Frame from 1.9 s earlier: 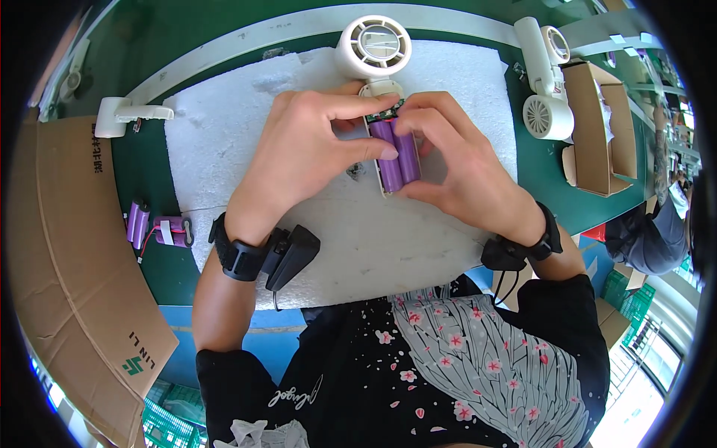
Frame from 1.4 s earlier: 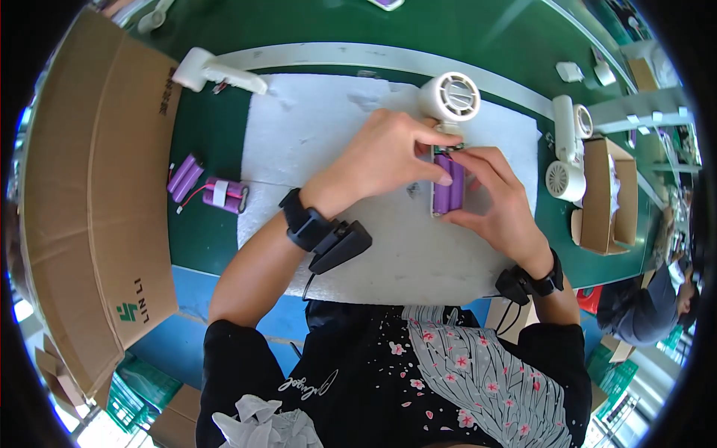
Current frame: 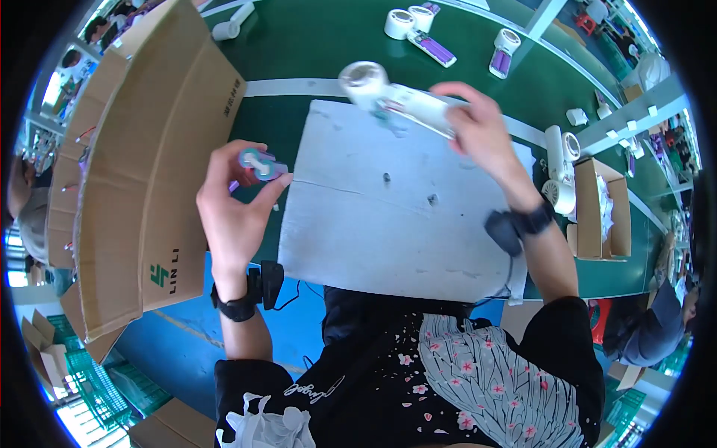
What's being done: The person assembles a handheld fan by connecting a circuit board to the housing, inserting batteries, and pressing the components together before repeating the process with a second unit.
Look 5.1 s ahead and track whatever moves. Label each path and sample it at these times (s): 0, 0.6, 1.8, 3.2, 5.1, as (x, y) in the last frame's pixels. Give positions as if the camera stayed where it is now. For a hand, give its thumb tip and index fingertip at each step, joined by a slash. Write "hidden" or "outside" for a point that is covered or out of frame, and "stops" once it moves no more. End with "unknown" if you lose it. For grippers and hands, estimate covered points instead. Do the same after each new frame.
white handheld fan housing: (398, 99) (468, 176) stops
purple battery pack: (258, 167) (516, 157) (476, 206) (498, 210) (490, 203)
small green circuit board: (383, 116) hidden (449, 185) (449, 178) (454, 169)
left hand: (285, 182)/(271, 149) (496, 177)/(500, 145) (442, 189)/(455, 180) (447, 191)/(458, 181) (451, 185)/(457, 163)
right hand: (446, 113)/(430, 101) (514, 147)/(487, 142) (469, 206)/(468, 185) (472, 203)/(479, 207) (465, 196)/(466, 191)

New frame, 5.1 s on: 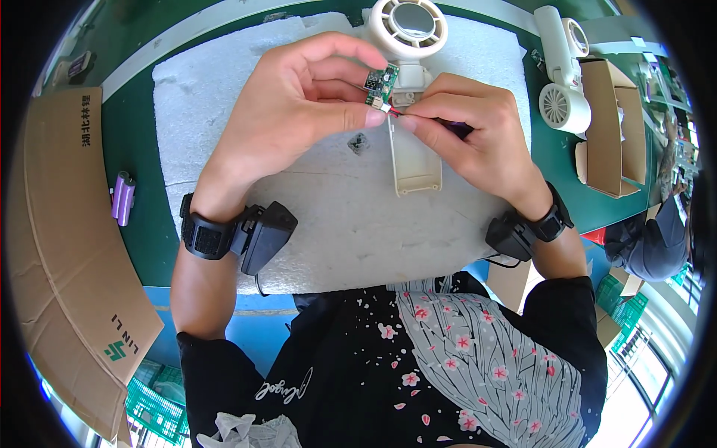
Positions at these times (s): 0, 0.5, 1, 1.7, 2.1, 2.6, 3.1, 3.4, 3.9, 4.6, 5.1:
purple battery pack: (457, 129) (459, 128) (463, 127) (458, 130) (460, 131) (461, 124) (465, 113) (465, 112) (463, 111) (458, 109) (466, 107)
small green circuit board: (382, 86) (385, 90) (390, 87) (392, 87) (395, 87) (406, 91) (411, 88) (415, 91) (417, 93) (415, 92) (411, 87)
left hand: (380, 117)/(386, 75) (378, 119)/(389, 81) (379, 115)/(389, 78) (378, 119)/(389, 77) (380, 111)/(400, 75) (376, 113)/(412, 67) (383, 107)/(399, 73) (382, 109)/(402, 78) (381, 109)/(402, 83) (384, 109)/(398, 82) (393, 120)/(403, 74)
right hand: (413, 123)/(412, 115) (414, 125)/(415, 120) (414, 124)/(415, 116) (413, 127)/(415, 121) (414, 125)/(415, 123) (414, 116)/(419, 79) (411, 107)/(424, 75) (410, 108)/(424, 74) (412, 112)/(412, 71) (406, 104)/(410, 69) (417, 93)/(418, 75)

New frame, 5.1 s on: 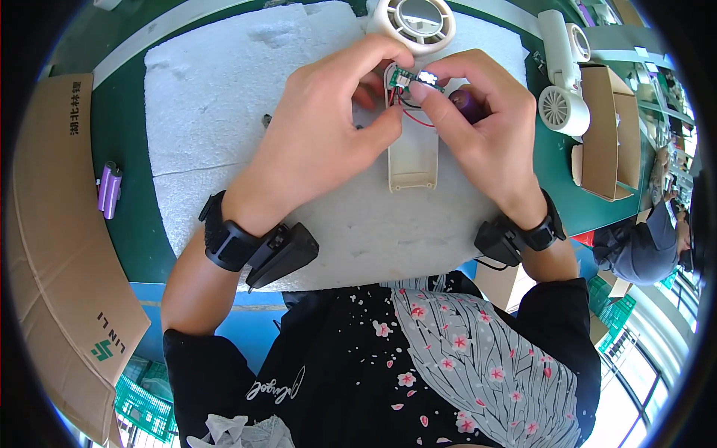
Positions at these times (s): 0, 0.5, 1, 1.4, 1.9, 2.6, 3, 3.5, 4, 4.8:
white handheld fan housing: (412, 87) (413, 86) (412, 86) (411, 87) (413, 87) (397, 78) stops
purple battery pack: (468, 104) (475, 98) (472, 104) (473, 105) (472, 95) (476, 111) (453, 107) (447, 109) (448, 109) (459, 105)
small green circuit board: (413, 81) (414, 86) (411, 91) (411, 91) (406, 93) (395, 82) stops
white adhesive backing paper: hidden hidden hidden hidden hidden (480, 117) (464, 96) (461, 102) (463, 104) outside
left hand: (393, 113)/(407, 66) (393, 116)/(410, 74) (397, 111)/(403, 74) (396, 110)/(400, 76) (393, 111)/(421, 83) (377, 96)/(406, 69) (378, 95)/(408, 71) (380, 99)/(409, 73) (382, 99)/(408, 75) (373, 97)/(398, 68)
right hand: (420, 87)/(422, 69) (430, 97)/(427, 75) (426, 98)/(419, 76) (422, 97)/(422, 72) (422, 92)/(430, 69) (474, 133)/(449, 88) (473, 113)/(476, 99) (470, 117)/(469, 110) (474, 123)/(472, 114) (517, 49)/(523, 24)

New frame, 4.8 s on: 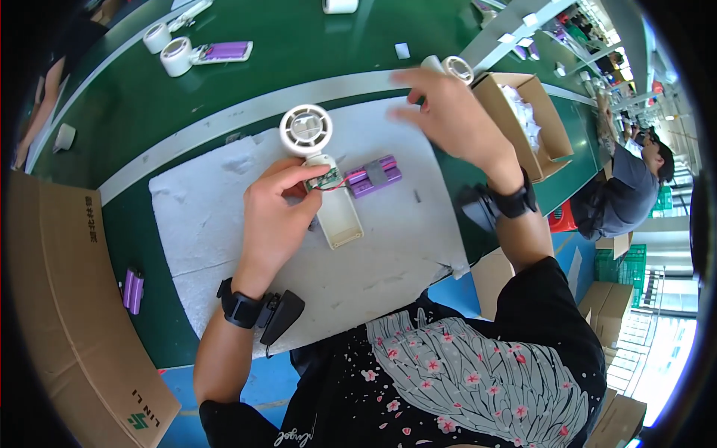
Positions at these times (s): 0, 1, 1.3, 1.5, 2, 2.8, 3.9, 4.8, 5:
white handheld fan housing: (322, 171) (317, 171) (320, 171) (319, 170) (321, 168) (333, 162) stops
purple battery pack: (373, 176) (381, 194) (369, 212) (351, 216) (342, 214) (349, 208) stops
left hand: (313, 193)/(323, 166) (319, 189)/(320, 160) (318, 188)/(321, 161) (314, 189)/(323, 161) (306, 190)/(324, 162) (323, 199)/(326, 160) (328, 212)/(322, 163) stops
right hand: (401, 112)/(400, 89) (414, 230)/(345, 178) (395, 247)/(341, 187) (373, 248)/(331, 188) (364, 241)/(339, 203) (367, 230)/(365, 208) (352, 233)/(340, 191) (352, 238)/(326, 186) (352, 238)/(328, 185)

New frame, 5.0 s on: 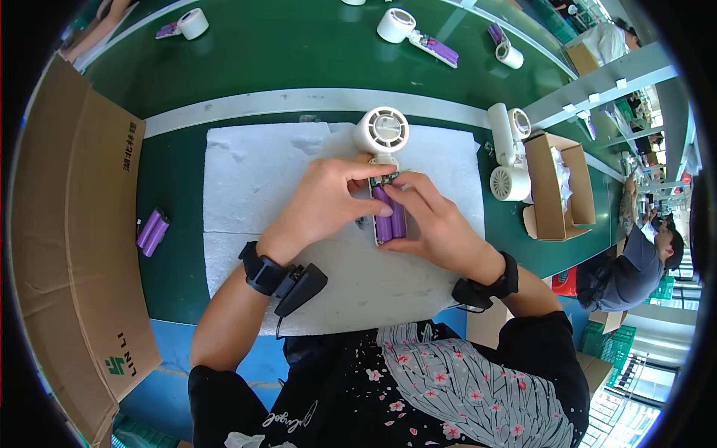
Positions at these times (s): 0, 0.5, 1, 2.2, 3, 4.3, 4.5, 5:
white handheld fan housing: (384, 170) (405, 63) (405, 63) (405, 63) (405, 63) hidden hidden hidden
purple battery pack: (389, 214) (408, 78) (408, 78) (408, 78) (408, 78) hidden hidden hidden
small green circuit board: (383, 179) (379, 56) hidden hidden hidden hidden hidden hidden
white handheld fan housing: hidden outside outside (392, 179) (410, 181) stops
purple battery pack: (152, 232) (152, 232) (152, 232) (157, 218) (458, 175) (432, 211) stops
small green circuit board: hidden hidden hidden (370, 198) (375, 187) (382, 204) (384, 186) (389, 186)
left hand: (381, 213)/(392, 167) (366, 166)/(365, 142) (381, 162)/(382, 157) (156, 232)/(160, 194) (387, 202)/(382, 177) (375, 215)/(390, 203) (367, 206)/(385, 196) (385, 210)/(390, 202)
right hand: (390, 243)/(387, 189) (432, 72)/(426, 36) outside (404, 125)/(427, 130) (439, 146)/(437, 131) (404, 207)/(418, 201) stops

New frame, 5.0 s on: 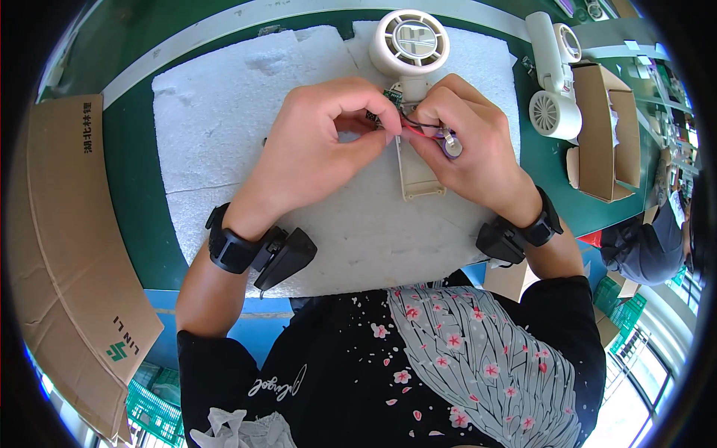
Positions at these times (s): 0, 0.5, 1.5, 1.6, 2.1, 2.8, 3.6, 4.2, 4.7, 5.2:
purple battery pack: (449, 143) (479, 146) (468, 135) (467, 136) (465, 137) (461, 158) (460, 133) (460, 128) (468, 124) (469, 134)
small green circuit board: (388, 105) (378, 115) (377, 115) (380, 110) (389, 105) (401, 110) (411, 111) (415, 107) (409, 108) (412, 116)
left hand: (381, 139)/(388, 128) (393, 136)/(389, 124) (382, 138)/(395, 111) (382, 141)/(399, 106) (385, 132)/(394, 97) (384, 133)/(411, 95) (375, 128)/(405, 96) (377, 120)/(398, 101) (392, 128)/(404, 97) (397, 136)/(407, 101)
right hand: (410, 132)/(428, 127) (419, 140)/(429, 118) (417, 134)/(420, 129) (418, 135)/(421, 129) (418, 132)/(423, 129) (418, 147)/(424, 139) (409, 128)/(422, 95) (413, 125)/(417, 86) (420, 117)/(420, 91) (425, 122)/(423, 102)

